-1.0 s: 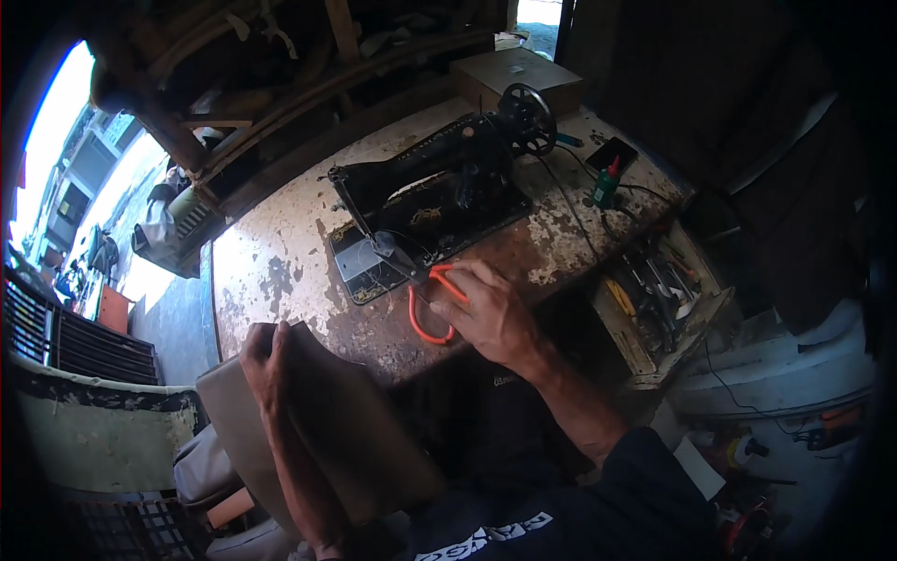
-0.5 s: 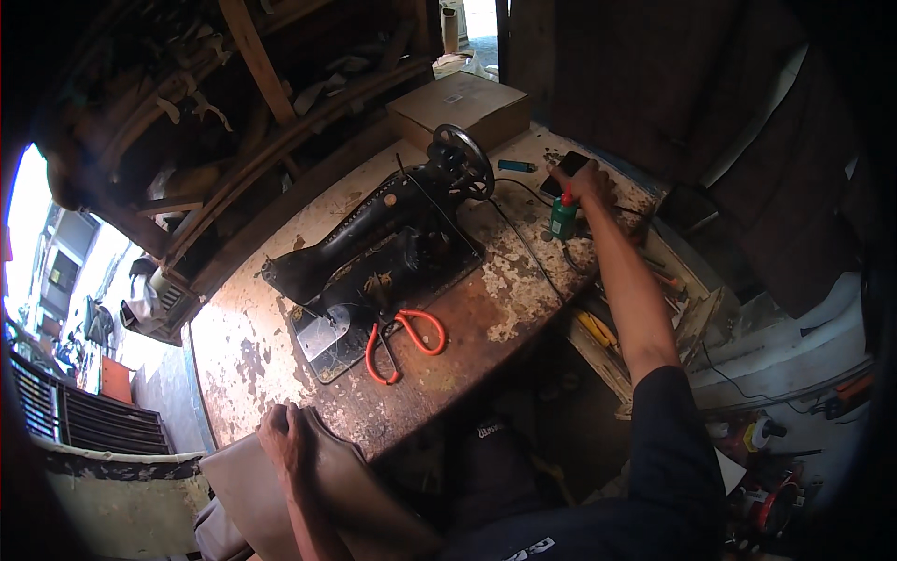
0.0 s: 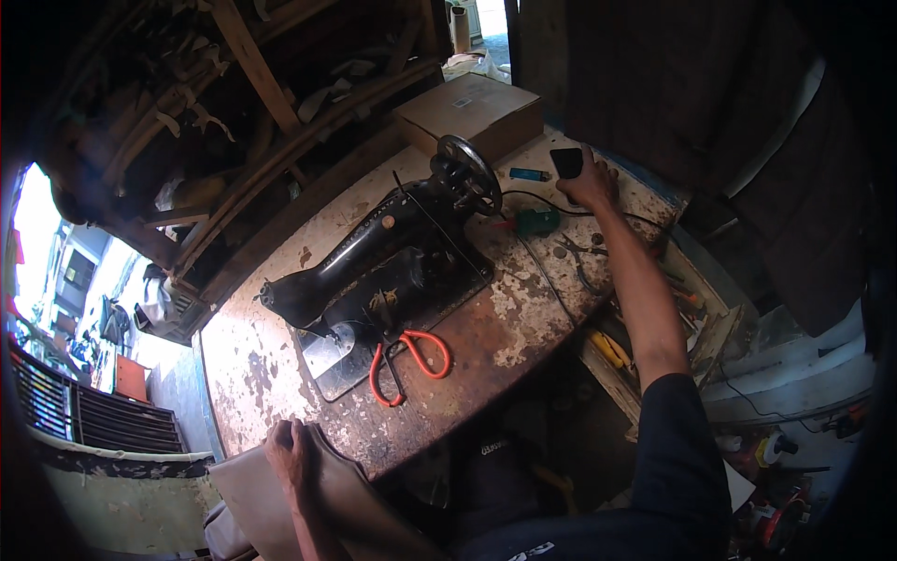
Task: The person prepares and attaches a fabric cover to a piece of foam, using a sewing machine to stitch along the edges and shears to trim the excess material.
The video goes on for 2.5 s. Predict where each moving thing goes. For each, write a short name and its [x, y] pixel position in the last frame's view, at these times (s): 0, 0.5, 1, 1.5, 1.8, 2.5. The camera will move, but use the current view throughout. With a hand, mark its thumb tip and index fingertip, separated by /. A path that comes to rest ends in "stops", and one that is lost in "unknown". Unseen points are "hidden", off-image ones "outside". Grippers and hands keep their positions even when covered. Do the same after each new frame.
black smartphone: [569, 168] [562, 169] [563, 168] [561, 169] [566, 171] [548, 200]
brown fabric cover: [311, 505] [308, 505] [307, 506] [306, 505] [308, 506] [285, 528]
left hand: [293, 423]/[291, 434] [293, 425]/[291, 435] [295, 426]/[294, 436] [294, 426]/[292, 437] [297, 425]/[295, 436] [342, 445]/[339, 467]
right hand: [559, 187]/[584, 142] [557, 189]/[577, 138] [560, 189]/[577, 138] [558, 190]/[575, 138] [562, 192]/[579, 141] [564, 251]/[565, 221]

